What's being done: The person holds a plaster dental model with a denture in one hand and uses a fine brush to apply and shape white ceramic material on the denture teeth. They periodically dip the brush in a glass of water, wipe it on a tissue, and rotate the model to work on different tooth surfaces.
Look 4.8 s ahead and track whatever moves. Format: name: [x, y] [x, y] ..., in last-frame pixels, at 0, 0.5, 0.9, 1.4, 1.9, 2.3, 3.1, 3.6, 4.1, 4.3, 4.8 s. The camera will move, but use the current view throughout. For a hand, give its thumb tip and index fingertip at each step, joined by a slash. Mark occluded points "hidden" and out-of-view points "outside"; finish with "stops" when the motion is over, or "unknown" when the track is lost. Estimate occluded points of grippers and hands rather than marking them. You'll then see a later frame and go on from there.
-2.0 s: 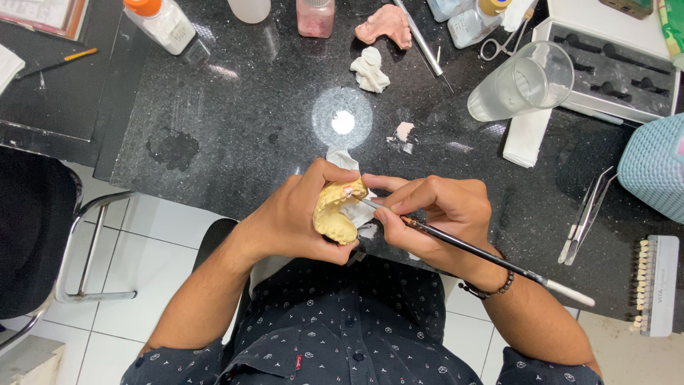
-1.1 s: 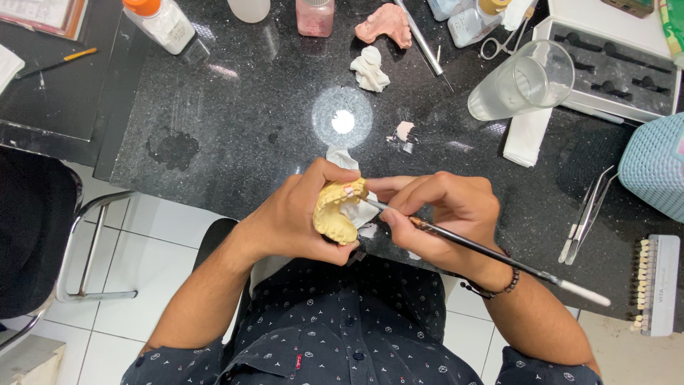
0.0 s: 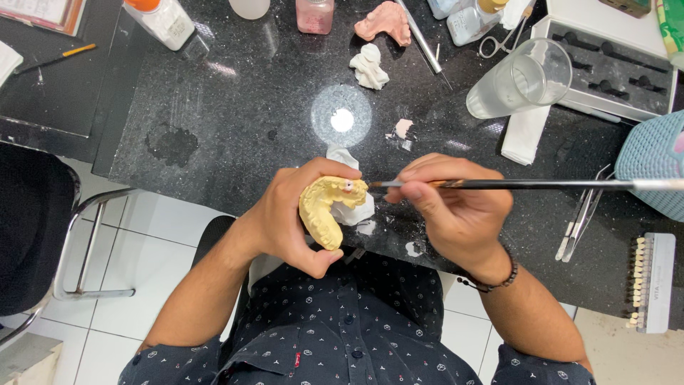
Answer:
yellow plaster dental model: [326, 209] [290, 175] [288, 170] [313, 167] [413, 124] [414, 174] [412, 185] [409, 186] stops
black fine brush with white end: [529, 185] [644, 72] [586, 181] [673, 176] [622, 232] [526, 253] [529, 268] [527, 270] [511, 271] [501, 274] [493, 272]
crumpled white tissue: [354, 203] [336, 174] [335, 171] [350, 175] [447, 133] [435, 181] [434, 191] [430, 191] [430, 190] [427, 189] [425, 190]
left hand: [333, 251]/[352, 176] [332, 210]/[296, 131] [330, 206]/[290, 129] [346, 207]/[330, 123] [424, 174]/[451, 77] [427, 222]/[444, 135] [422, 221]/[444, 145] [419, 219]/[443, 147] [425, 227]/[439, 144] [426, 227]/[434, 143] [423, 230]/[431, 144]
right hand: [409, 183]/[410, 179] [567, 65]/[569, 71] [557, 139]/[556, 135] [650, 140]/[620, 147] [559, 178]/[578, 169] [452, 192]/[476, 187] [458, 198]/[480, 195] [456, 199]/[479, 198] [450, 203]/[478, 199] [439, 204]/[466, 199] [432, 206]/[463, 202]

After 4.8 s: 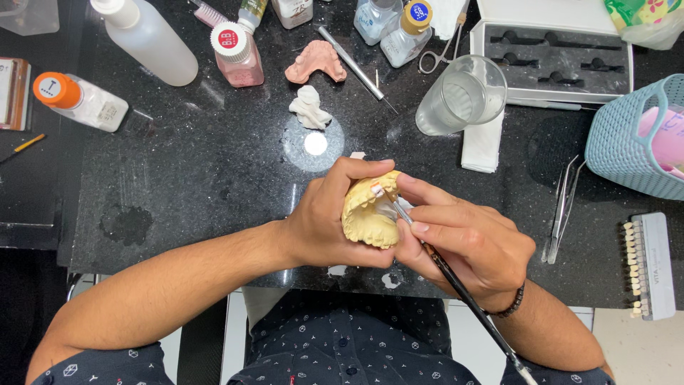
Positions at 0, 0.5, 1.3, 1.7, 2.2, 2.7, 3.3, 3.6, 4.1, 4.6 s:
black fine brush with white end: [460, 287] [454, 287] [456, 287] [455, 287] [455, 287] [455, 288] [469, 287] [492, 287] [503, 288] [504, 286]
left hand: [395, 247]/[382, 161] [394, 245]/[383, 161] [394, 247]/[383, 164] [394, 247]/[383, 161] [394, 244]/[383, 160] [394, 245]/[383, 161] [397, 241]/[382, 161] [396, 236]/[382, 164] stops
right hand: [392, 225]/[417, 219] [391, 229]/[412, 218] [391, 225]/[415, 219] [390, 225]/[414, 219] [392, 227]/[415, 219] [390, 226]/[416, 220] [398, 219]/[423, 217] [413, 219]/[432, 219] stops

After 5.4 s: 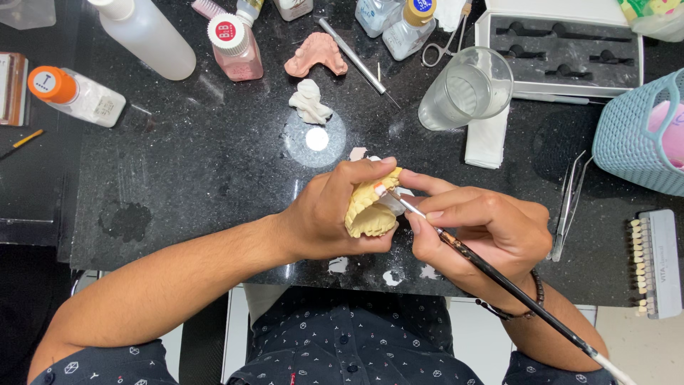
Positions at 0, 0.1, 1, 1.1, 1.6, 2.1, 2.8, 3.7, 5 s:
yellow plaster dental model: [371, 203] [371, 203] [368, 201] [368, 201] [314, 164] [239, 62] [288, 90] [333, 130] [367, 196]
black fine brush with white end: [508, 286] [504, 286] [464, 280] [464, 278] [522, 221] [471, 159] [619, 125] [670, 190] [461, 266]
crumpled white tissue: [393, 202] [393, 202] [387, 201] [386, 201] [362, 199] [310, 111] [320, 95] [361, 136] hidden
left hand: [394, 229]/[383, 161] [395, 230]/[383, 159] [395, 242]/[384, 155] [396, 245]/[384, 155] [338, 217]/[347, 127] [273, 98]/[267, 39] [357, 135]/[289, 48] [379, 183]/[346, 82] [402, 238]/[377, 144]
right hand: [413, 213]/[431, 214] [411, 214]/[430, 213] [394, 211]/[416, 206] [400, 213]/[422, 205] [459, 169]/[459, 162] [398, 149]/[412, 154] [588, 72]/[559, 75] [585, 148]/[612, 144] [405, 214]/[429, 206]

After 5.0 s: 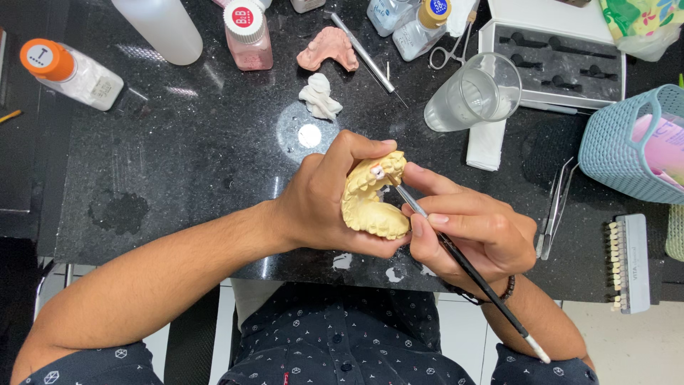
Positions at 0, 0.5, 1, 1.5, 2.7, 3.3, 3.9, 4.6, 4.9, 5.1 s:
black fine brush with white end: [464, 265] [463, 272] [454, 273] [486, 269] [479, 264] [469, 273] [467, 272] [470, 276] [488, 276] [494, 277]
left hand: [404, 237]/[386, 145] [405, 234]/[389, 149] [402, 234]/[387, 150] [402, 237]/[391, 150] [398, 245]/[391, 151] [397, 246]/[389, 150] [396, 244]/[389, 149] [395, 254]/[390, 155] [393, 239]/[392, 154] [391, 234]/[392, 155]
right hand: [410, 214]/[435, 207] [411, 220]/[436, 213] [401, 222]/[430, 214] [431, 213]/[448, 210] [427, 224]/[454, 218] [416, 217]/[439, 212] [412, 214]/[435, 212] [411, 218]/[438, 215] [427, 218]/[448, 213] [431, 218]/[452, 219]

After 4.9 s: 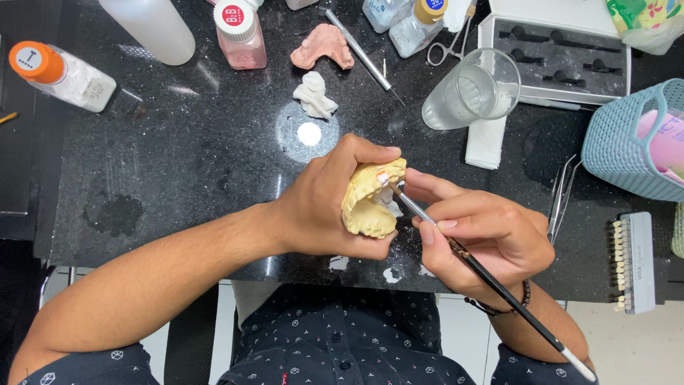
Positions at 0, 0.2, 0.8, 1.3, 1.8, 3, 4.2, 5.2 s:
yellow plaster dental model: [371, 199] [372, 199] [370, 199] [369, 199] [369, 199] [270, 63] [307, 74] [327, 96]
black fine brush with white end: [486, 278] [493, 279] [481, 281] [481, 282] [483, 282] [543, 174] [450, 161] [538, 171]
crumpled white tissue: [389, 202] [389, 202] [387, 201] [385, 200] [385, 200] [324, 82] [322, 69] [347, 98]
left hand: [391, 239]/[389, 152] [389, 234]/[389, 154] [387, 236]/[388, 154] [388, 238]/[390, 154] [388, 241]/[389, 155] [339, 109]/[258, 20] [363, 101]/[292, 26] [377, 143]/[325, 53]
right hand: [424, 218]/[446, 213] [429, 218]/[450, 219] [417, 217]/[440, 218] [415, 220]/[440, 221] [416, 221]/[441, 220] [510, 144]/[515, 142] [387, 154]/[397, 155] [475, 159]/[484, 158]

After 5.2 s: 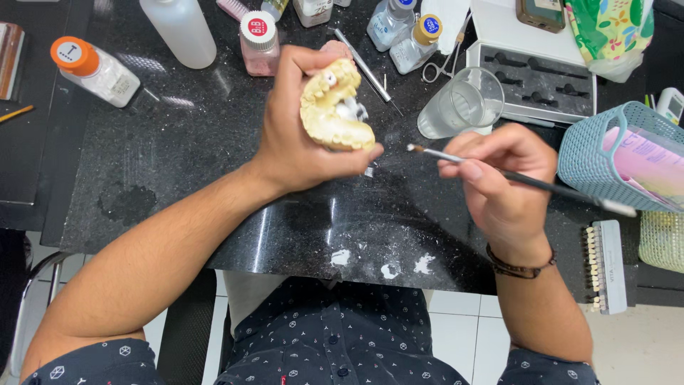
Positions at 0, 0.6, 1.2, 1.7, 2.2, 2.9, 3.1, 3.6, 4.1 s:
yellow plaster dental model: [332, 107] [368, 199] [369, 209] stops
black fine brush with white end: [518, 178] [466, 257] [443, 260] [426, 260] [423, 260] stops
crumpled white tissue: [351, 109] [385, 200] [388, 211] stops
left hand: [376, 151]/[333, 69] [397, 256]/[387, 157] [395, 267]/[392, 168] [396, 265]/[393, 167] [396, 264]/[392, 166] [396, 265]/[392, 167] [395, 263]/[389, 169] stops
right hand: [463, 167]/[472, 167] [423, 220]/[444, 215] [397, 233]/[424, 223] [397, 241]/[414, 224] [392, 248]/[409, 225] stops

